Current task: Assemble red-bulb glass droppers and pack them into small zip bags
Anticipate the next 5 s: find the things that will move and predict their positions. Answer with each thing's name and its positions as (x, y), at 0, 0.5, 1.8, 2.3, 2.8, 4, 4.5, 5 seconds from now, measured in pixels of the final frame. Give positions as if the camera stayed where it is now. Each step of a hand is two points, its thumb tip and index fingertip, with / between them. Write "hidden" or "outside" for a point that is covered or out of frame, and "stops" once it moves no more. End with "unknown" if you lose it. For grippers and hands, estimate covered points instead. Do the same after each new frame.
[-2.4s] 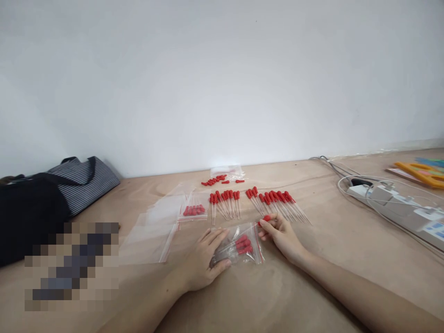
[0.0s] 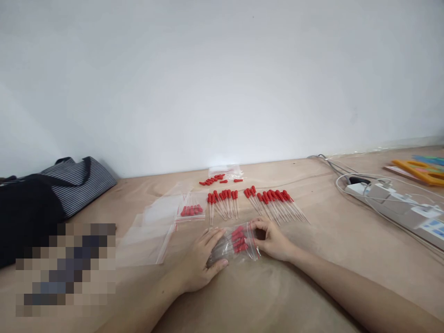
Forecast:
clear zip bag of droppers: (234, 243) (234, 245) (234, 245) (234, 245) (233, 245) (231, 245) (240, 259) (242, 246)
red-bulb glass dropper: (258, 203) (258, 203) (261, 229) (246, 250) (237, 253) hidden hidden hidden
left hand: (225, 261)/(227, 231) (224, 261)/(227, 233) (224, 262)/(227, 234) (224, 260)/(226, 233) (224, 260)/(228, 233) (224, 261)/(231, 235) (224, 263)/(242, 256) (239, 294)/(240, 272)
right hand: (246, 241)/(244, 237) (257, 204)/(256, 204) (262, 225)/(262, 223) (256, 254)/(256, 250) (248, 254)/(250, 254) (253, 227)/(250, 225) (267, 255)/(251, 256) (268, 260)/(254, 254)

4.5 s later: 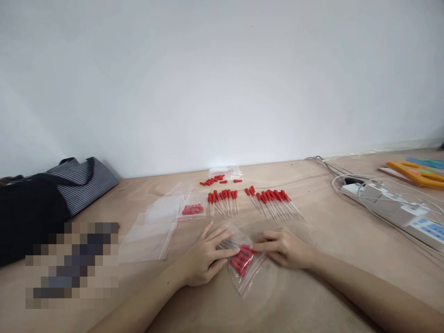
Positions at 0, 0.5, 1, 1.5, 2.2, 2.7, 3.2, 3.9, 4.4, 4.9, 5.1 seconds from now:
clear zip bag of droppers: (239, 254) (241, 243) (239, 243) (240, 243) (239, 240) (236, 240) (236, 238) (241, 239) (238, 243) (193, 210) (192, 196)
left hand: (225, 258)/(241, 251) (239, 286)/(240, 266) (233, 270)/(233, 269) (228, 267)/(232, 267) (236, 258)/(238, 260) (232, 259)/(238, 259) (235, 258)/(241, 258) (230, 257)/(222, 268) (235, 249)/(231, 236) (189, 211)/(186, 205) (188, 195)/(184, 190)
right hand: (266, 250)/(250, 251) (266, 255)/(253, 250) (263, 261)/(258, 260) (256, 259)/(257, 258) (246, 257)/(251, 260) (245, 256)/(247, 256) (241, 257)/(245, 260) (262, 255)/(260, 255) (256, 267)/(261, 266) (254, 265)/(257, 260) (253, 262)/(258, 260)

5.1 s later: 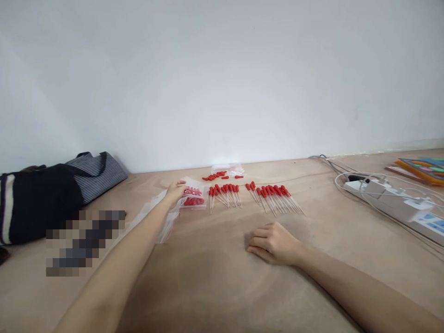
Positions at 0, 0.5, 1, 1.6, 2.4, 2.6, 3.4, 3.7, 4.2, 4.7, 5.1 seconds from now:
clear zip bag: (148, 228) (152, 230) (190, 251) (209, 239) stops
red-bulb glass dropper: hidden hidden (239, 196) (247, 203) (260, 215) (264, 215) (256, 218) stops
left hand: (190, 188)/(187, 184) (164, 234)/(164, 217) (212, 267)/(216, 253) (231, 257)/(226, 221) (237, 261)/(232, 218) (240, 258)/(232, 215) (240, 257)/(233, 218) (238, 244)/(233, 221) (228, 232)/(235, 224) (237, 242)/(237, 225) (232, 240)/(236, 233)
right hand: (249, 250)/(254, 250) (250, 251)/(254, 252) (249, 227)/(246, 228) (223, 195)/(229, 194) (255, 215)/(262, 197) (257, 215)/(269, 195) (256, 209)/(263, 205) stops

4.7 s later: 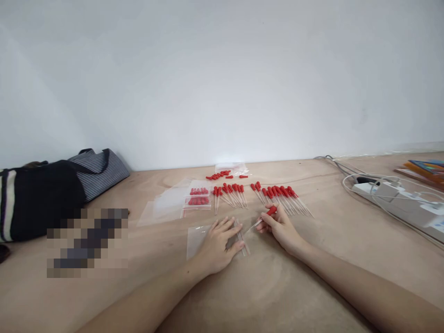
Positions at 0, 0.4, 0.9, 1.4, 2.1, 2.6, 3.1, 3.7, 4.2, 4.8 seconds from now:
clear zip bag: (217, 241) (216, 240) (214, 241) (214, 240) (218, 240) (228, 233) (230, 234) (230, 233) (228, 234) (236, 235)
red-bulb glass dropper: (261, 219) (262, 218) (270, 226) (272, 237) (261, 249) (271, 245) (278, 219) (250, 224) (237, 240) (241, 241)
left hand: (244, 243)/(243, 226) (238, 241)/(242, 233) (229, 237)/(238, 233) (240, 259)/(236, 212) (245, 260)/(244, 215) (243, 254)/(238, 214) (242, 252)/(238, 216) (243, 252)/(237, 216) (245, 255)/(240, 219) (224, 253)/(234, 238)
right hand: (260, 212)/(266, 208) (262, 210)/(268, 207) (263, 209)/(263, 205) (255, 223)/(253, 216) (235, 241)/(239, 242) (243, 227)/(248, 233) (272, 194)/(269, 208) (255, 215)/(260, 217) (247, 246)/(245, 241) (255, 244)/(253, 240)

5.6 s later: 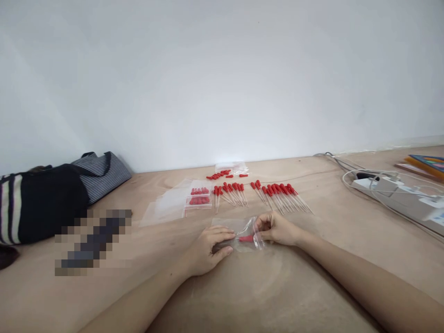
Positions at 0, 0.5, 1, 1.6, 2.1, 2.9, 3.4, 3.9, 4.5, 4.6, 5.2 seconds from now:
red-bulb glass dropper: (244, 194) hidden hidden (274, 215) (254, 232) (234, 234) (233, 232) (233, 232) (233, 232) (233, 232) hidden
red-bulb glass dropper: hidden hidden hidden hidden hidden hidden (242, 194) (242, 195) (271, 209) (275, 210) (250, 229)
left hand: (231, 249)/(238, 238) (230, 248)/(238, 238) (231, 250)/(239, 237) (231, 247)/(238, 236) (231, 248)/(236, 235) (228, 246)/(234, 231) (220, 244)/(228, 234) (222, 247)/(230, 236) (222, 245)/(230, 234) stops
right hand: (253, 240)/(255, 236) (242, 187)/(244, 185) unknown

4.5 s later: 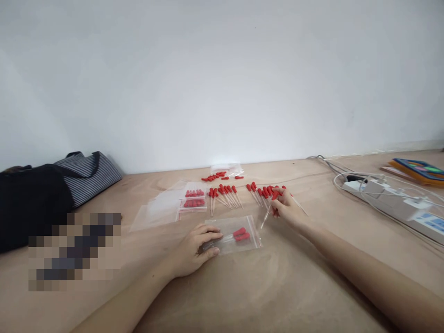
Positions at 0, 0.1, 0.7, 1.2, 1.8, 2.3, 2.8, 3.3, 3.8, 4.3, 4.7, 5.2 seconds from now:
red-bulb glass dropper: (268, 212) (272, 212) (247, 232) (234, 240) (233, 238) (233, 238) (233, 238) (233, 238) (233, 238) hidden hidden hidden
red-bulb glass dropper: hidden hidden hidden hidden (237, 196) (236, 196) (239, 192) (272, 211) (263, 223) (241, 237) (233, 239) (234, 242)
right hand: (271, 202)/(271, 191) (273, 207)/(277, 196) (256, 233)/(258, 231) (249, 241)/(250, 236) (252, 218)/(250, 222) (232, 185)/(234, 183) (238, 182)/(239, 178) (276, 203)/(277, 198) (271, 214)/(272, 210) (255, 237)/(254, 235) (247, 237)/(254, 231) (252, 190)/(253, 191)

